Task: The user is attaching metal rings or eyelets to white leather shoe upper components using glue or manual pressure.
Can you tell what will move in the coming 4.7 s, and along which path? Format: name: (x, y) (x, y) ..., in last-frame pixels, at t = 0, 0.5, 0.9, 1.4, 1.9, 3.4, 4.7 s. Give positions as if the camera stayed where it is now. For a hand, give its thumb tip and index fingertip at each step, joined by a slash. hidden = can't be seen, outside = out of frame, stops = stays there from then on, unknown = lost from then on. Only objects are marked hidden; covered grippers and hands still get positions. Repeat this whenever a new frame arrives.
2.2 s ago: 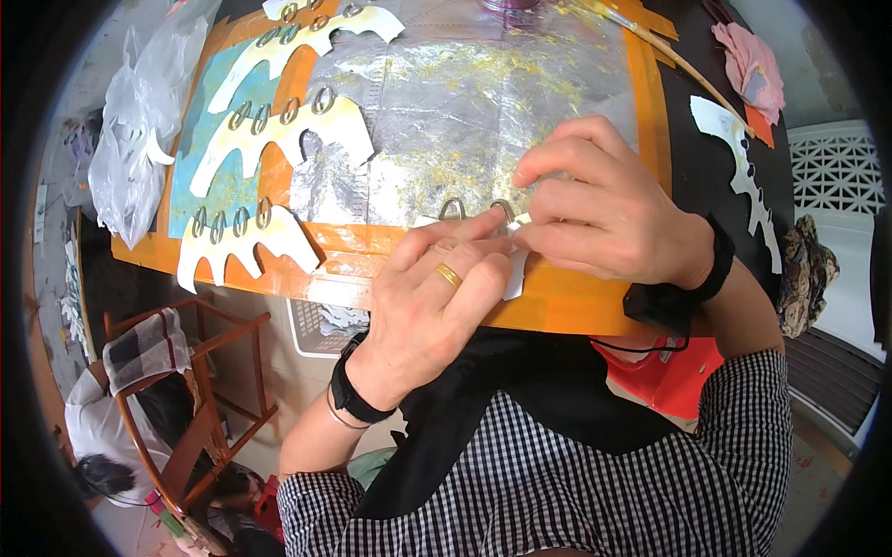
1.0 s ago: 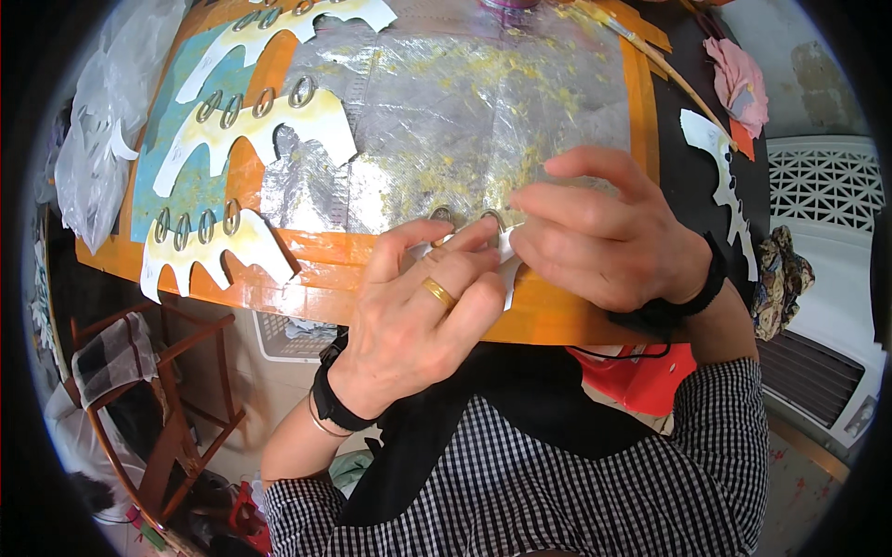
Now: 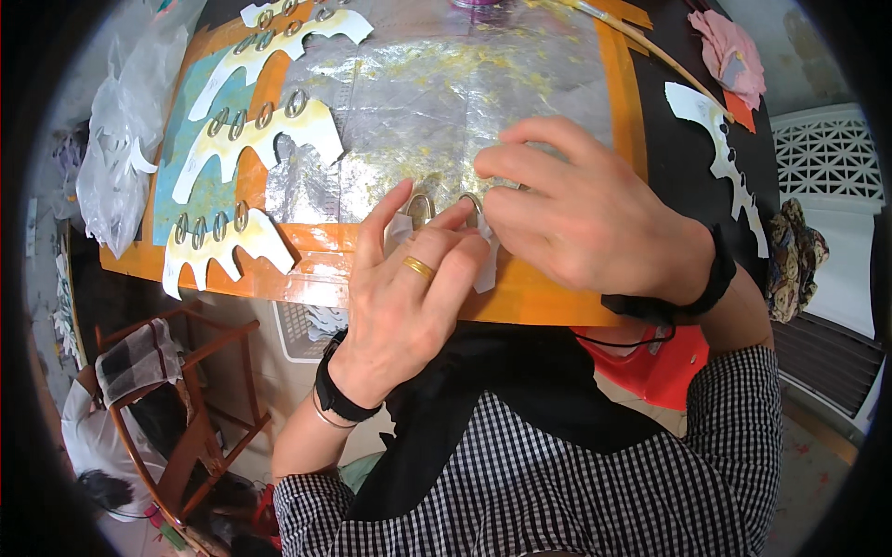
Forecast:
left hand: (463, 269)/(472, 250) (466, 268)/(487, 223) (459, 266)/(494, 214) (466, 265)/(486, 221) (460, 267)/(467, 243) (449, 229)/(432, 215) (449, 228)/(424, 215)
right hand: (510, 229)/(506, 217) (527, 222)/(521, 210) (524, 201)/(516, 201) (526, 198)/(513, 196) (527, 226)/(494, 220) (528, 240)/(504, 224) (524, 246)/(493, 225)

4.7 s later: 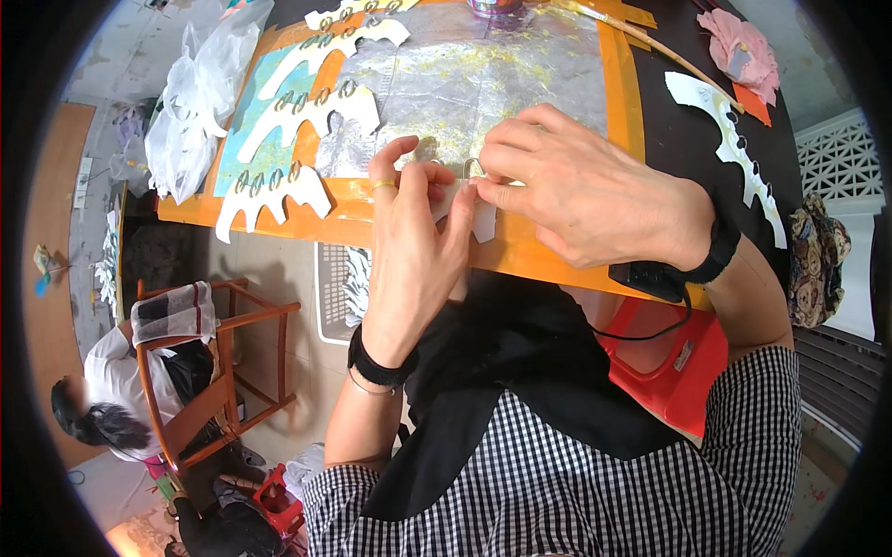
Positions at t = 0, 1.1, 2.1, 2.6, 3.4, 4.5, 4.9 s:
left hand: (462, 192)/(442, 181) (453, 197)/(441, 184) (449, 211)/(457, 186) (469, 199)/(469, 184) (467, 202)/(468, 188) (507, 284)/(482, 213) (481, 258)/(473, 233)
right hand: (524, 209)/(498, 190) (538, 222)/(498, 194) (520, 196)/(505, 188) (500, 199)/(503, 185) (497, 197)/(505, 182) (532, 228)/(520, 201) (541, 225)/(517, 206)

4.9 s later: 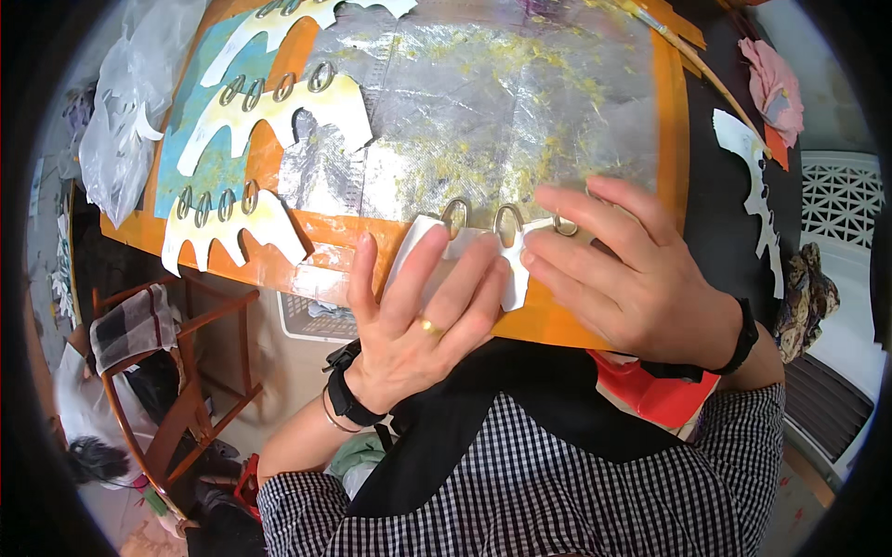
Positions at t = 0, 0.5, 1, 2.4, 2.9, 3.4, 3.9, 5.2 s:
white leather shoe upper with metal rings: (517, 259) (514, 265) (511, 266) (507, 250) (509, 257) (502, 297) (493, 308) (486, 345)
left hand: (493, 302)/(488, 277) (482, 289)/(492, 276) (484, 293)/(495, 282) (416, 266)/(389, 194) (413, 265)/(425, 229) (418, 308)/(418, 270) (416, 292)/(415, 268) (446, 347)/(423, 332)
right hand: (571, 277)/(548, 254) (568, 289)/(543, 261) (565, 290)/(543, 265) (571, 276)/(555, 250) (597, 227)/(584, 184) (484, 285)/(478, 272) (485, 304)/(484, 291) (499, 351)/(497, 345)

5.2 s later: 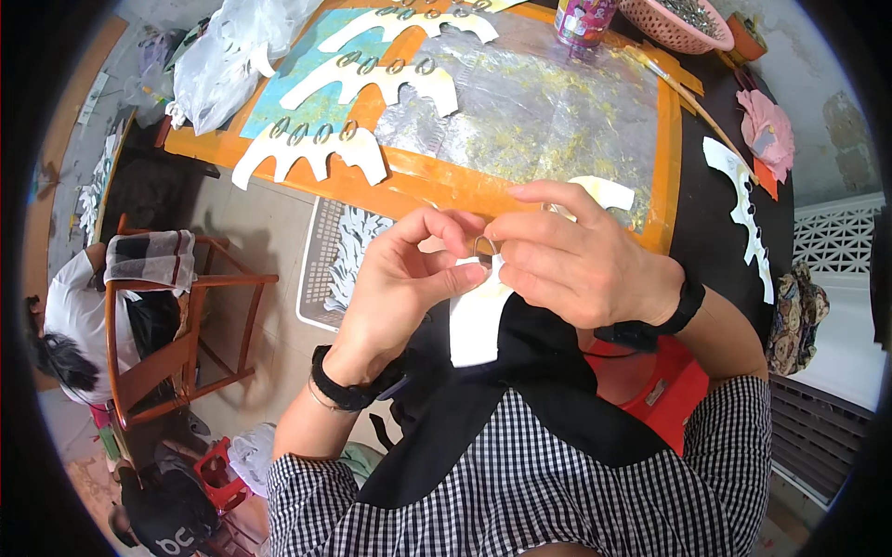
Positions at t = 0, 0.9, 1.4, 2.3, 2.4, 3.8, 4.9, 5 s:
white leather shoe upper with metal rings: (513, 272) (518, 262) (529, 263) (530, 270) (531, 270) (518, 253) (516, 197) (511, 196)
left hand: (478, 274)/(465, 250) (489, 273)/(465, 225) (493, 276)/(474, 205) (510, 284)/(486, 199) (508, 278)/(484, 197) (485, 254)/(492, 243) (336, 260)/(452, 153) (452, 267)/(461, 154)
right hand: (523, 279)/(522, 271) (526, 262)/(523, 242) (517, 271)/(526, 245) (518, 267)/(520, 251) (519, 264)/(520, 248) (526, 225)/(506, 209) (523, 197)/(524, 182) (523, 191)/(526, 177)

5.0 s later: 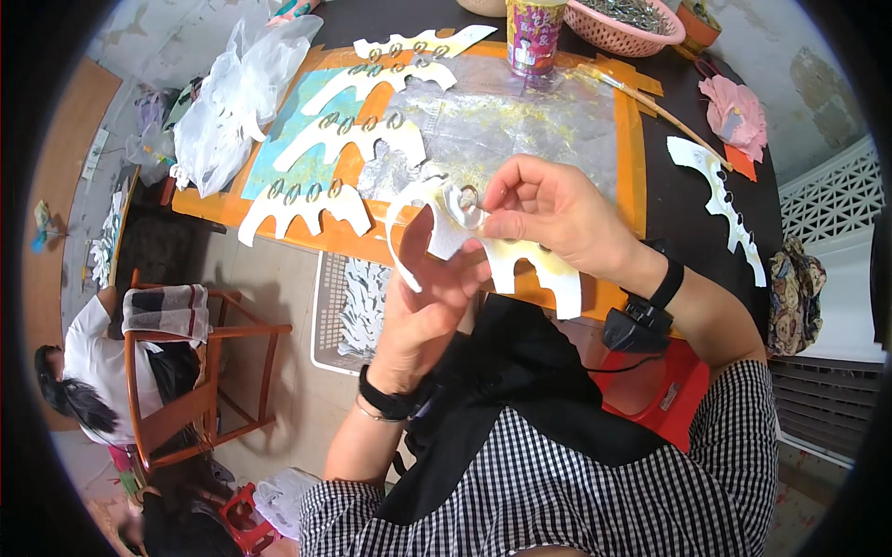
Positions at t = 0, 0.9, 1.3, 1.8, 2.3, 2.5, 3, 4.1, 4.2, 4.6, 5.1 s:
white leather shoe upper with metal rings: (474, 231) (450, 235) (457, 236) (455, 226) (451, 221) (450, 219) (457, 231) (461, 217) (461, 218) (472, 243) (480, 248)
left hand: (423, 300)/(428, 199) (463, 258)/(433, 202) (468, 259)/(452, 199) (463, 260)/(455, 212) (477, 251)/(457, 212) (478, 246)/(451, 206) (477, 250)/(427, 193) (467, 240)/(425, 207) (476, 242)/(427, 207) (437, 285)/(384, 247) (502, 260)/(503, 196)
right hand: (484, 224)/(487, 212) (490, 225)/(490, 221) (493, 230)/(492, 219) (495, 225)/(495, 218) (492, 226)/(494, 218) (491, 224)/(492, 221) (488, 222)/(481, 221) (498, 224)/(497, 214) (499, 223)/(499, 217) (522, 240)/(523, 232) (529, 249)/(532, 240)

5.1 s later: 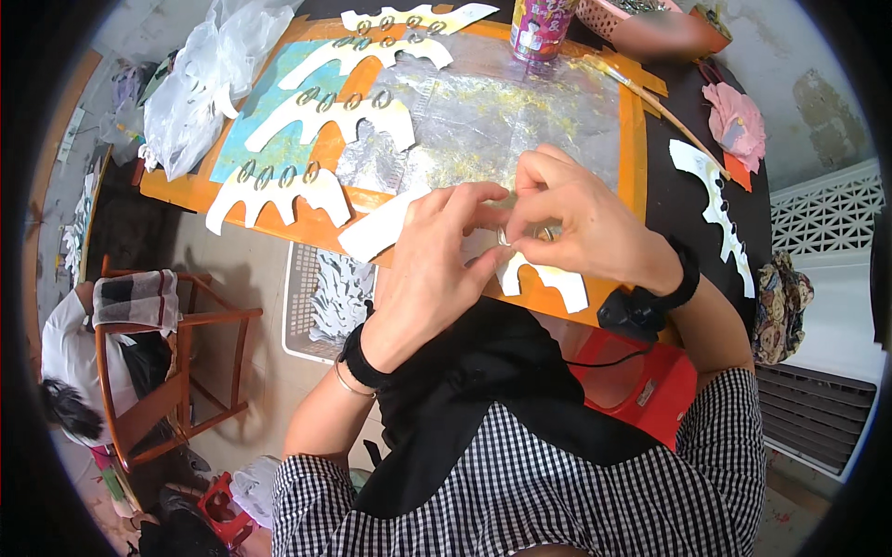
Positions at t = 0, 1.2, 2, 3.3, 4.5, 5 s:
left hand: (493, 257)/(499, 190) (500, 260)/(492, 247) (503, 255)/(492, 244) (482, 255)/(477, 240) (473, 261)/(493, 244) (470, 269)/(491, 260)
right hand: (524, 248)/(528, 239) (519, 248)/(515, 231) (528, 246)/(536, 240) (543, 231)/(525, 230) (523, 254)/(533, 246) (522, 257)/(535, 248)

